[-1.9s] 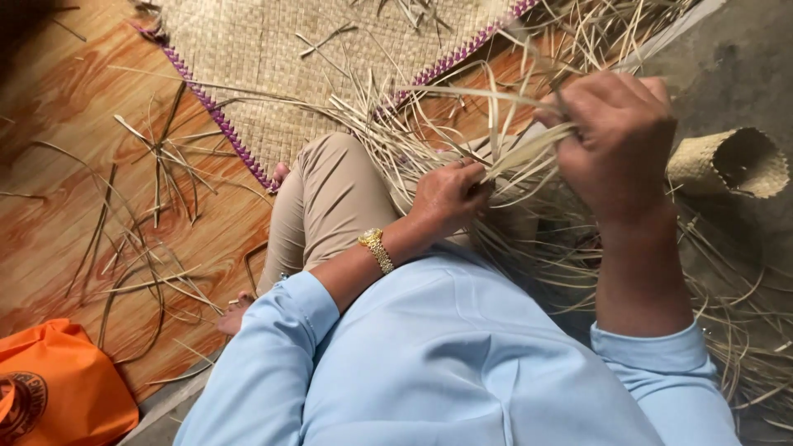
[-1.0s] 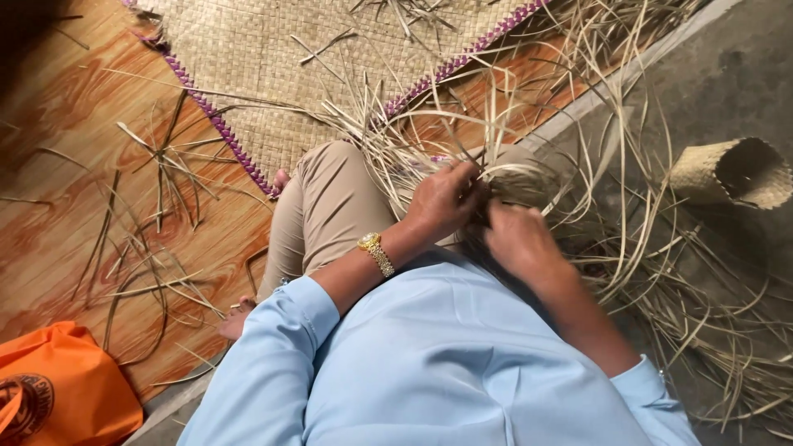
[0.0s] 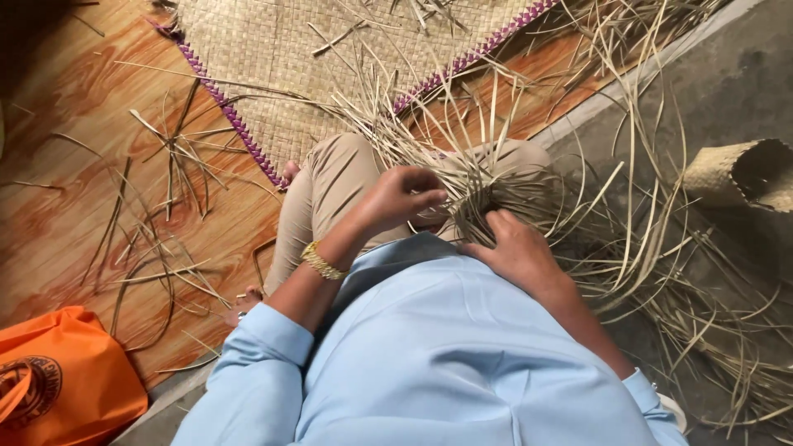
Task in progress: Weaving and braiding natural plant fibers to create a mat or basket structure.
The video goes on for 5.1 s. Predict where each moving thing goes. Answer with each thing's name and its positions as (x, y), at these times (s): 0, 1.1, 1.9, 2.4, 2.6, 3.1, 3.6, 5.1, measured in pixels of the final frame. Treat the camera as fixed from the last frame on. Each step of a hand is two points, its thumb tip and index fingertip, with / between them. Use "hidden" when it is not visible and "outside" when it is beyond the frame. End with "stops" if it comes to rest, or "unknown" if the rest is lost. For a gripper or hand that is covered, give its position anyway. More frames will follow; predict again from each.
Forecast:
partly woven straw basket with long loose strands: (477, 201) (485, 197) (455, 157) (395, 47) (408, 74) (490, 166) (437, 167) (604, 255)
tied bundle of dried straw strips: (706, 341) (706, 341) (706, 341) (706, 341) (706, 341) (706, 341) outside outside
left hand: (445, 203)/(444, 199) (498, 190)/(478, 196) (461, 152)/(456, 159) (372, 41)/outside (360, 53)/(373, 29) (450, 139)/(451, 142) (439, 162)/(435, 160) (635, 210)/(638, 162)
right hand: (467, 247)/(489, 227) (571, 301)/(567, 297) (525, 202)/(517, 188) (565, 339)/(539, 271) (570, 365)/(566, 351) outside/(734, 421) (677, 346)/(689, 336) (792, 287)/outside

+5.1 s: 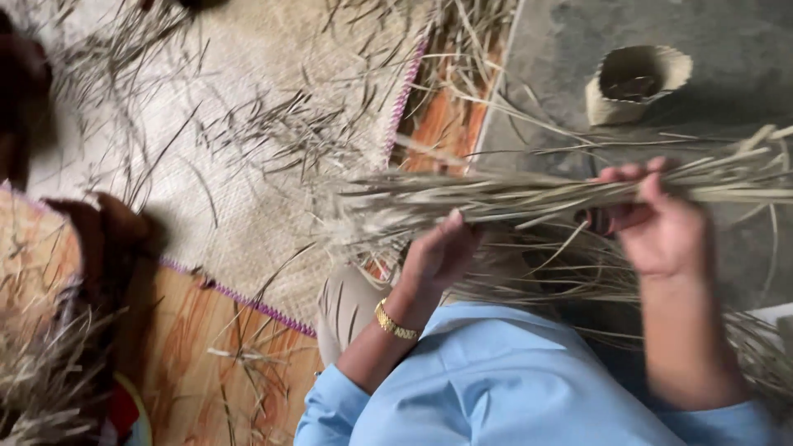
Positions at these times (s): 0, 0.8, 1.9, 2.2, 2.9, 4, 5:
partly woven straw basket with long loose strands: (483, 263) (483, 263) (422, 239) (420, 246) (410, 218) stops
tied bundle of dried straw strips: (595, 195) (535, 202) outside (791, 278) (716, 228) stops
few long loose straw strips: (607, 142) (607, 142) (607, 142) (607, 142) (597, 127) (560, 125) (582, 50)
left hand: (461, 224)/(450, 188) (454, 226)/(453, 195) (426, 266)/(433, 233) (420, 273)/(430, 258) (390, 290)/(398, 280) (405, 290)/(417, 277) (426, 278)/(437, 267)
right hand: (655, 188)/(659, 170) (640, 190)/(636, 171) outside outside (550, 137)/(549, 124) (545, 115)/(552, 115) (598, 37)/(599, 39)

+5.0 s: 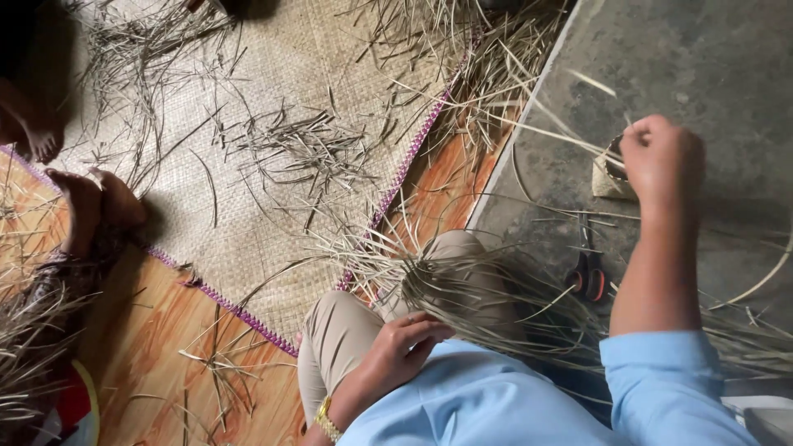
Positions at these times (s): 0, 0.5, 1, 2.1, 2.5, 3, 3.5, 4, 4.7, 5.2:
partly woven straw basket with long loose strands: (421, 280) (421, 280) (421, 280) (421, 280) (421, 268) (429, 262) (422, 267) stops
few long loose straw strips: (619, 155) (767, 92) (388, 331) (353, 296) (370, 289) (335, 309) hidden hidden hidden hidden
left hand: (438, 339)/(452, 331) (487, 342)/(503, 331) (407, 236)/(431, 220) (372, 228)/(366, 215) (392, 254)/(402, 250) (423, 278)/(413, 284) (352, 262)/(349, 271) (374, 259)/(369, 276) (397, 255)/(406, 234) (306, 245)/(315, 239)
right hand: (631, 140)/(631, 141) (760, 109)/(761, 104) (456, 342)/(456, 338) (478, 275)/(467, 265) (499, 230)/(488, 223) (447, 253)/(445, 250) unknown

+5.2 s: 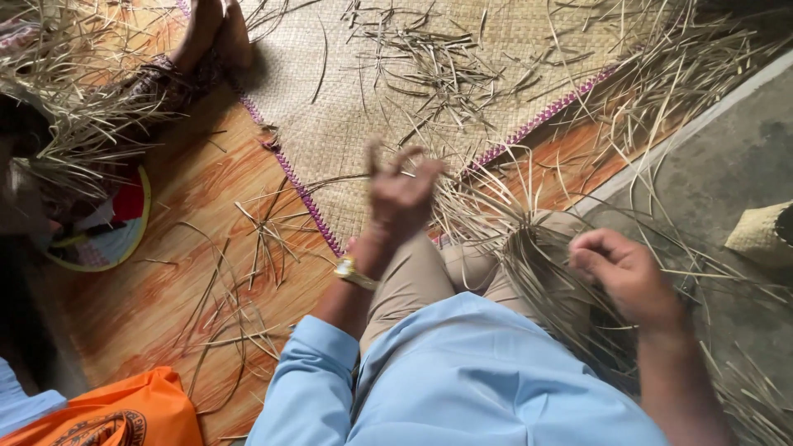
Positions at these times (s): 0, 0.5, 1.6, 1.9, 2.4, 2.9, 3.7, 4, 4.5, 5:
left hand: (433, 163)/(443, 162) (498, 222)/(509, 193) (409, 181)/(426, 166) (487, 207)/(502, 201) (490, 216)/(485, 218) (317, 177)/(326, 195) (511, 252)/(517, 251) (502, 244)/(511, 232) (369, 170)/(375, 166) (513, 241)/(511, 240)
right hand: (580, 258)/(574, 254) (559, 240)/(550, 229) (741, 170)/(736, 156) (529, 213)/(518, 212) (520, 228)/(519, 229) (694, 220)/(691, 210) (531, 235)/(528, 233) (527, 243)/(519, 245) (728, 264)/(732, 258) (535, 239)/(535, 230)

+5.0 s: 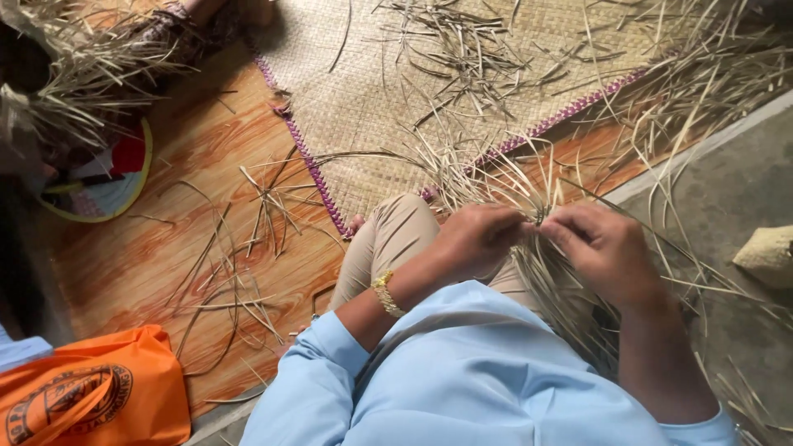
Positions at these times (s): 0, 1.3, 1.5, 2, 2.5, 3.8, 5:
partly woven straw basket with long loose strands: (538, 228) (510, 237) (508, 238) (529, 230) stops
left hand: (525, 233)/(523, 232) (498, 233)/(496, 235) (500, 239)/(488, 242) (413, 181)/(409, 194) (415, 179)/(415, 182) (353, 127)/(359, 124) (511, 192)/(509, 194)
right hand: (549, 233)/(549, 223) (521, 227)/(512, 216) (507, 232)/(503, 227) (748, 176)/(735, 173) (570, 216)/(566, 215) (593, 277)/(559, 254) (741, 186)/(728, 149)

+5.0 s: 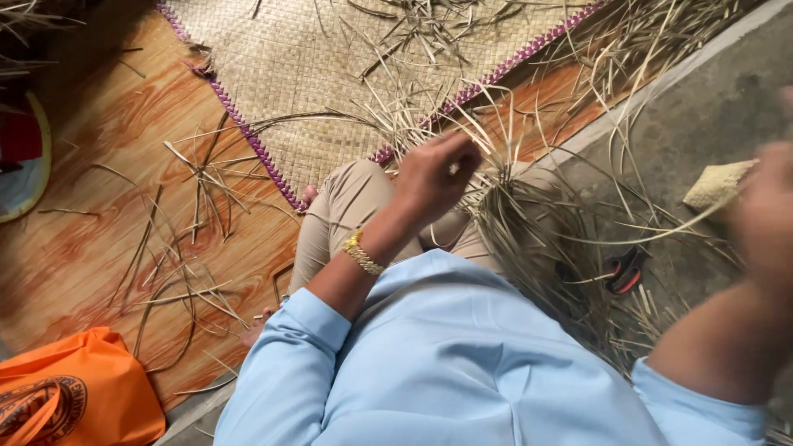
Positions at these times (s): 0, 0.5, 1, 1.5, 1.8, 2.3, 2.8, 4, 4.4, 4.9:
partly woven straw basket with long loose strands: (498, 193) (498, 190) (502, 187) (497, 190) (492, 189) (495, 195) (499, 190) (501, 169) (506, 176) (483, 157)
left hand: (478, 158)/(475, 161) (489, 183)/(489, 179) (491, 185)/(492, 179) (488, 189)/(491, 185) (483, 184)/(488, 182) (494, 202)/(492, 196) (500, 191)/(499, 191) (490, 169)/(494, 159) (495, 171)/(500, 164) (472, 150)/(475, 142)
right hand: (724, 150)/(713, 108) (516, 186)/(522, 182) (521, 178)/(526, 168) (507, 189)/(509, 185) (504, 190)/(505, 177) (504, 193)/(505, 181) (506, 183)/(509, 178) (612, 185)/(607, 170) (508, 202)/(502, 216) (664, 326)/(661, 341)

